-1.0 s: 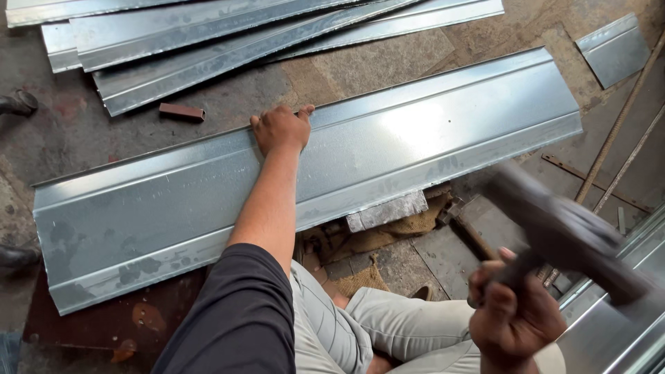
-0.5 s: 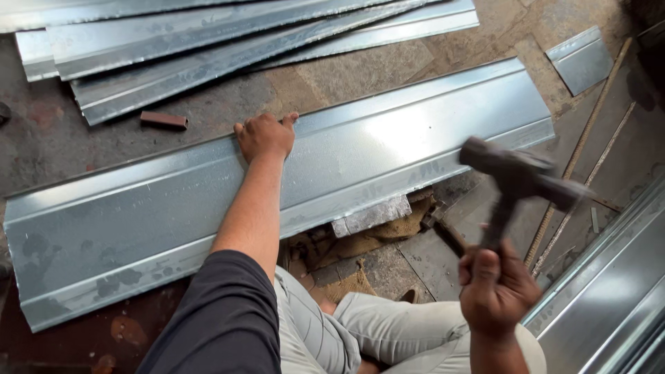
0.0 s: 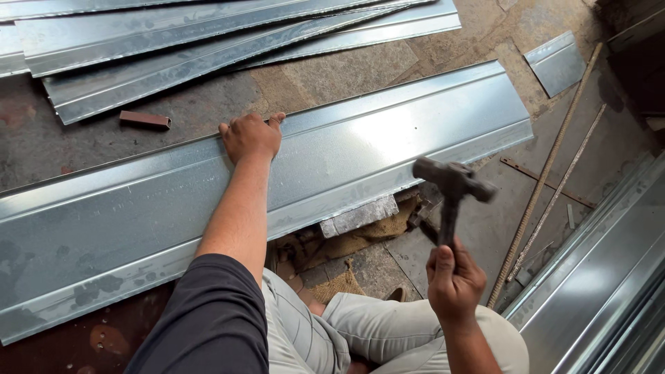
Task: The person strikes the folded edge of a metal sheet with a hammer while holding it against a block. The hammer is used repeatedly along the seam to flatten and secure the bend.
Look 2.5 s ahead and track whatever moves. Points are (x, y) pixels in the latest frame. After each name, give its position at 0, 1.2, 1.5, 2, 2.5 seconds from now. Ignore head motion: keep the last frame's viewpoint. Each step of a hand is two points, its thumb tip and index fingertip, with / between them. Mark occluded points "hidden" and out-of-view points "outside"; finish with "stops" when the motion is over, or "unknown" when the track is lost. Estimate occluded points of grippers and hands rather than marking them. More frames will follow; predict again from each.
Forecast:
ball-peen hammer: (451, 197) (415, 207) (623, 218) (452, 188) (406, 190)
long galvanized metal sheet: (262, 192) (274, 185) (288, 177) (287, 179) (284, 182)
left hand: (282, 113)/(257, 130) (191, 139)/(168, 149) (216, 130)/(192, 142) (219, 130)/(196, 140) (222, 132)/(198, 141)
right hand: (439, 250)/(437, 232) (408, 233)/(416, 217) (553, 246)/(588, 226) (440, 228)/(466, 204) (405, 228)/(423, 201)

